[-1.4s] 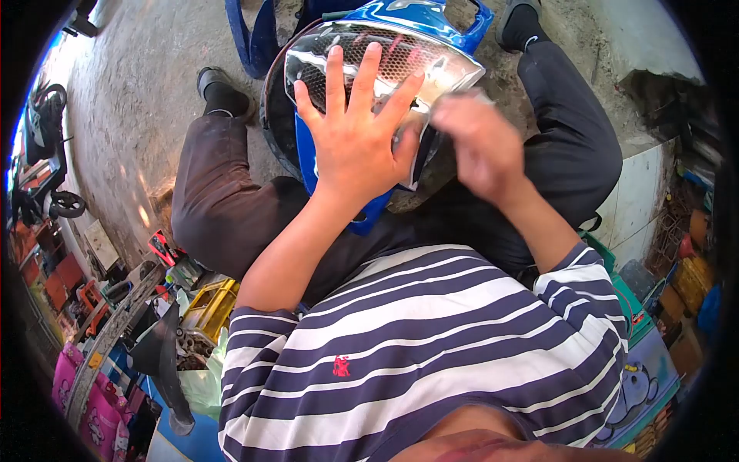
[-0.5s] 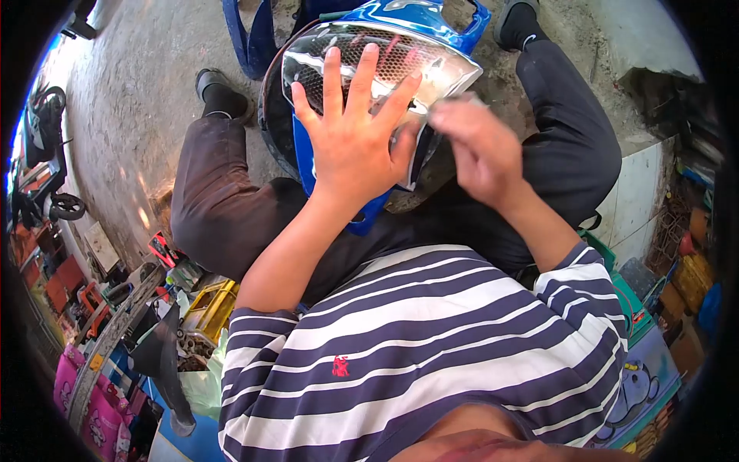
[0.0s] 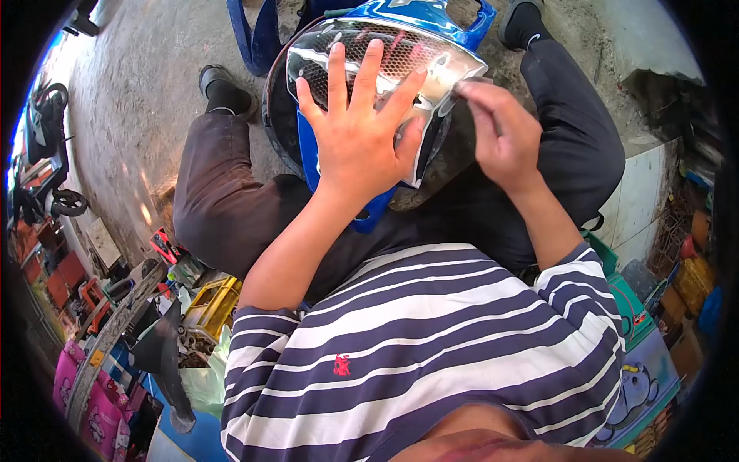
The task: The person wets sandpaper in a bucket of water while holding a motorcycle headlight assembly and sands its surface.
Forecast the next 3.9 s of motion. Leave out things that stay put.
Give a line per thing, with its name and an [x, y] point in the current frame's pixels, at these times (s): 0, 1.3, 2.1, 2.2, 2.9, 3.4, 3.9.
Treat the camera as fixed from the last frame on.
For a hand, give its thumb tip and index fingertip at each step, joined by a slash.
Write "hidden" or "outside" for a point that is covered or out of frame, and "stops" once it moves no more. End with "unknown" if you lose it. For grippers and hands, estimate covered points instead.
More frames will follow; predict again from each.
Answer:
small piece of sandpaper: [471, 83] [458, 103] [474, 77] [459, 98] [472, 77] [469, 91] [465, 81]
right hand: [471, 105]/[463, 89] [459, 124]/[445, 114] [482, 96]/[475, 78] [457, 122]/[443, 114] [478, 93]/[471, 78] [465, 112]/[454, 103] [473, 99]/[466, 83]

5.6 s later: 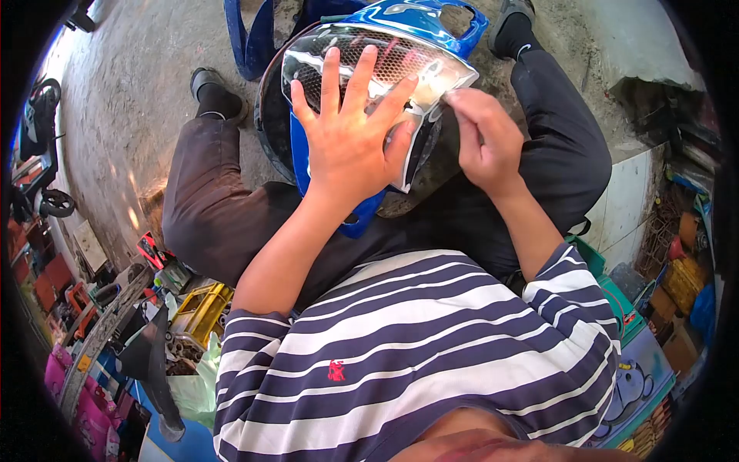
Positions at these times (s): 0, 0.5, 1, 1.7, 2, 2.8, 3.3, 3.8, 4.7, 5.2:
small piece of sandpaper: [449, 95] [463, 85] [476, 74] [449, 92] [450, 91] [462, 82] [474, 72] [453, 85] [464, 75] [467, 74]
right hand: [459, 108]/[450, 98] [471, 95]/[467, 85] [481, 85]/[476, 71] [464, 98]/[458, 89] [459, 100]/[453, 93] [472, 93]/[466, 83] [478, 87]/[475, 72] [463, 94]/[456, 83] [469, 90]/[460, 80] [471, 94]/[459, 84]

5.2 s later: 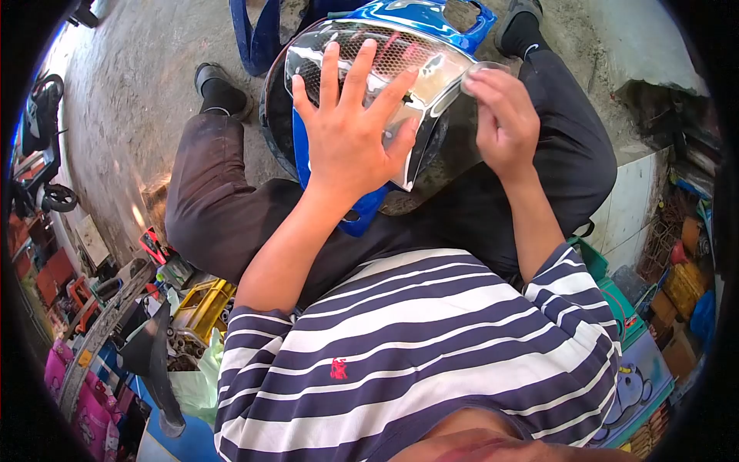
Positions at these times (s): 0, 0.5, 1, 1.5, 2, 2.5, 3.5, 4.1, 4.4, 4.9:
small piece of sandpaper: [477, 74] [483, 65] [466, 83] [473, 80] [481, 77] [467, 89] [482, 77] [477, 81] [472, 82] [483, 78]
right hand: [480, 94]/[469, 83] [492, 85]/[480, 71] [478, 97]/[463, 83] [484, 97]/[468, 83] [490, 95]/[475, 80] [482, 101]/[464, 90] [494, 92]/[481, 79] [491, 96]/[473, 81] stops

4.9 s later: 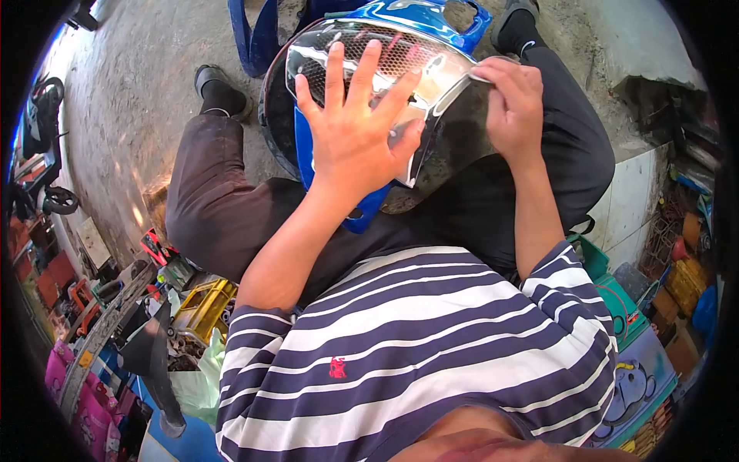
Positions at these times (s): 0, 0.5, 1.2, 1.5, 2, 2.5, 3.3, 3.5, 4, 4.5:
small piece of sandpaper: [478, 74] [463, 82] [478, 71] [473, 74] [457, 86] [467, 76] [466, 72] [452, 84] [475, 69] [461, 77]
right hand: [487, 90]/[469, 75] [485, 95]/[464, 81] [488, 87]/[471, 71] [482, 89]/[468, 74] [474, 97]/[459, 84] [481, 89]/[466, 76] [480, 86]/[465, 73] [466, 96]/[451, 84] [486, 79]/[476, 68] [475, 88]/[462, 78]

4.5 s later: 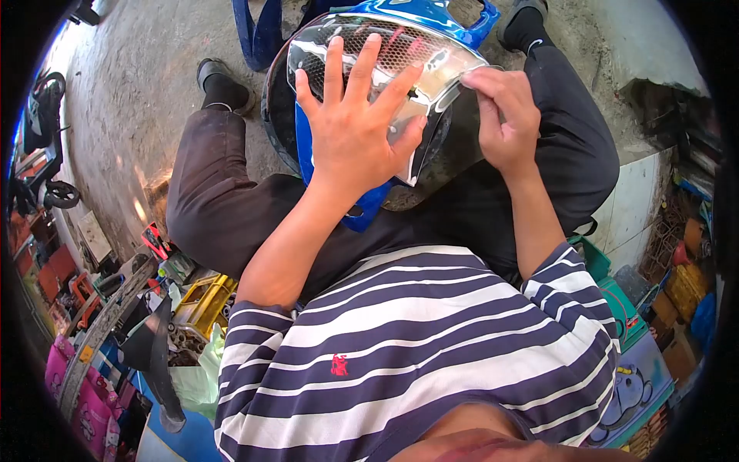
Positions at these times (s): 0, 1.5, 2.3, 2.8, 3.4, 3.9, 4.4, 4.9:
small piece of sandpaper: [469, 76] [456, 89] [481, 68] [471, 73] [457, 85] [482, 64] [456, 85] [467, 71]
right hand: [483, 87]/[471, 77] [472, 99]/[458, 91] [490, 80]/[481, 66] [484, 86]/[471, 74] [474, 98]/[459, 85] [491, 80]/[482, 66] [469, 100]/[455, 90] [480, 87]/[466, 74]

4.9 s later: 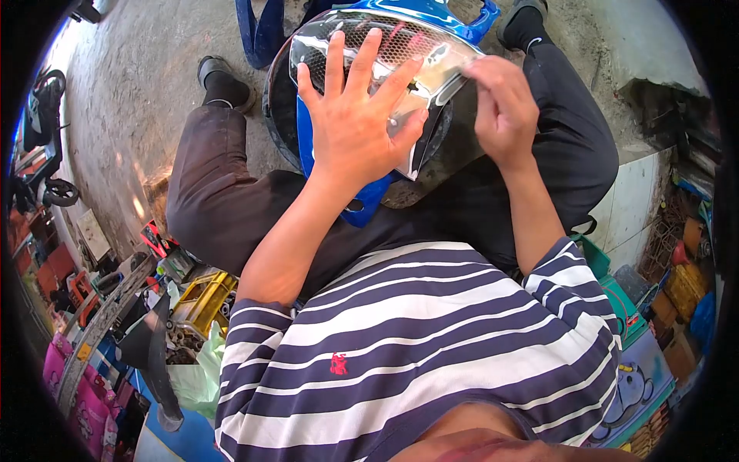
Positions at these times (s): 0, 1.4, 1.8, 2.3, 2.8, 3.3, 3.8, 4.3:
small piece of sandpaper: [469, 67] [457, 78] [450, 86] [485, 62] [468, 76] [458, 81] [454, 81] [479, 62]
right hand: [481, 82]/[468, 69] [472, 92]/[457, 80] [466, 97]/[453, 84] [491, 78]/[485, 62] [477, 90]/[467, 80] [468, 92]/[458, 83] [460, 98]/[451, 87] [483, 78]/[480, 63]

